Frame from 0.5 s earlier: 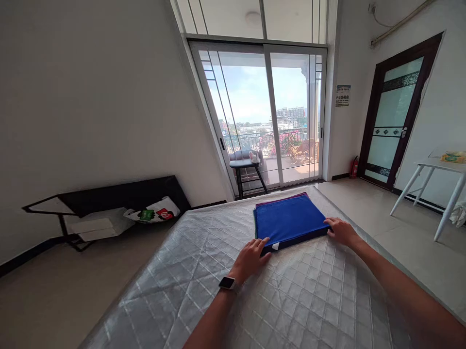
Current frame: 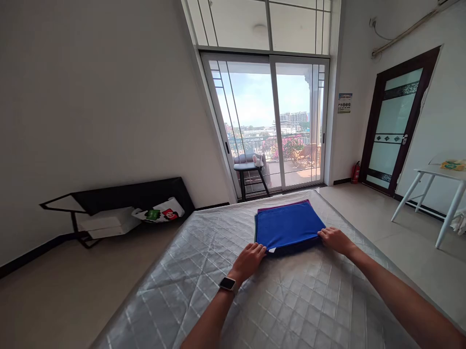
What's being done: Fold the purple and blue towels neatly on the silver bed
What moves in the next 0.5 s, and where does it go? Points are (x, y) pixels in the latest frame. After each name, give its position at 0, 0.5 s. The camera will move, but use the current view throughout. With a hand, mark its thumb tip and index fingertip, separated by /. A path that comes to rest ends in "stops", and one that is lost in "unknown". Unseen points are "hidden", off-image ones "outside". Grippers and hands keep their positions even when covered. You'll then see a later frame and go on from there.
stack of folded blue and purple towels: (288, 226) (258, 340)
left hand: (264, 253)/(266, 252) outside
right hand: (324, 237)/(319, 237) outside

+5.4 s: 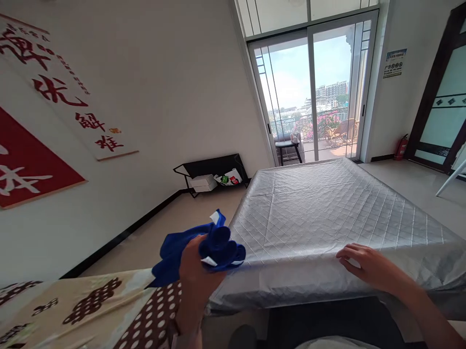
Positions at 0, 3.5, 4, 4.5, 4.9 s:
bunch of rolled blue towels: (200, 250) (280, 184) stops
blue towel: hidden hidden (279, 172) (291, 206) (316, 237)
right hand: (339, 258)/(333, 260) (287, 184)/(283, 179) (283, 172)/(282, 166) (299, 202)/(299, 196) (323, 233)/(321, 231)

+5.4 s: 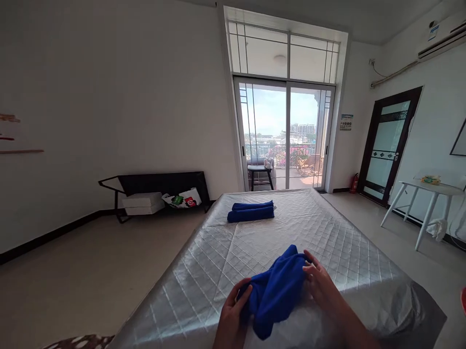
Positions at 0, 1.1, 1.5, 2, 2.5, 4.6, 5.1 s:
blue towel: (275, 289) (271, 281) (272, 297) (258, 293) (259, 295) (238, 316) (260, 341)
right hand: (303, 264)/(301, 251) (283, 295)/(276, 282) (312, 265)/(305, 261) (336, 248)/(333, 244) (326, 259)/(320, 255) (381, 244)/(393, 250) (403, 246)/(392, 237)

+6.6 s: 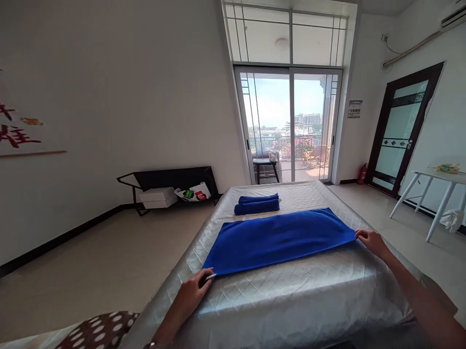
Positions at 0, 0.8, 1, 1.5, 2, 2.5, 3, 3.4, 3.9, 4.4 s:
blue towel: (280, 239) (280, 254) stops
left hand: (213, 276)/(215, 275) (209, 298)/(211, 289) (222, 266)/(225, 260) (232, 235)/(231, 228) stops
right hand: (358, 234)/(356, 238) (362, 251)/(358, 254) (323, 240)/(317, 239) (271, 237)/(271, 229) (268, 232)/(270, 224) (326, 219)/(329, 213) (313, 218)/(313, 212) (275, 233)/(277, 224) (330, 217)/(334, 212) (299, 222)/(301, 215)

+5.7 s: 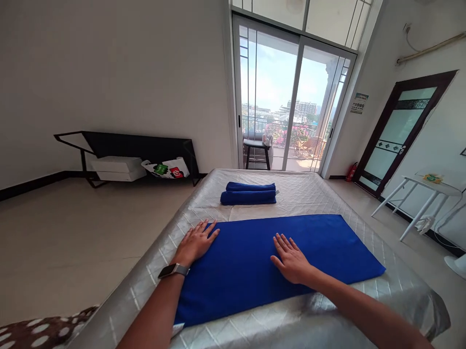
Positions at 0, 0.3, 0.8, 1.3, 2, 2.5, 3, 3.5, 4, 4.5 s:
left hand: (212, 233)/(213, 222) (212, 232)/(212, 221) (213, 234)/(214, 222) (212, 233)/(212, 222) (207, 236)/(210, 226) (232, 229)/(227, 219) (277, 231)/(273, 220) (216, 231)/(210, 221) (220, 231)/(214, 221) (219, 231)/(214, 221)
right hand: (272, 252)/(272, 235) (310, 245)/(314, 232) (337, 241)/(337, 230) (277, 229)/(279, 219) (332, 218)/(335, 212) (331, 218)/(334, 212) (332, 218)/(334, 212) (332, 218)/(335, 212) (287, 224)/(289, 212) (253, 233)/(258, 220)

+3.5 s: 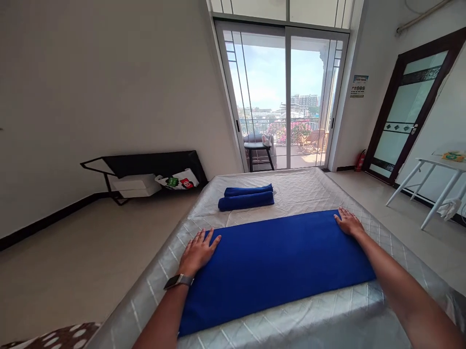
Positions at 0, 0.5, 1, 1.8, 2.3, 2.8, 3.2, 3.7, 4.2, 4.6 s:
left hand: (215, 238)/(210, 229) (219, 238)/(213, 228) (218, 238)/(213, 228) (218, 237)/(213, 227) (217, 238)/(213, 227) (210, 243)/(209, 232) (200, 298)/(198, 275) (194, 304)/(203, 286) (231, 282)/(232, 266) (357, 255)/(349, 263)
right hand: (334, 214)/(337, 207) (284, 225)/(286, 212) (249, 237)/(255, 223) (267, 241)/(272, 225) (239, 279)/(249, 254) (354, 248)/(360, 235) (353, 248)/(360, 235) (353, 247)/(360, 235) (389, 261)/(386, 260) (369, 255)/(363, 249)

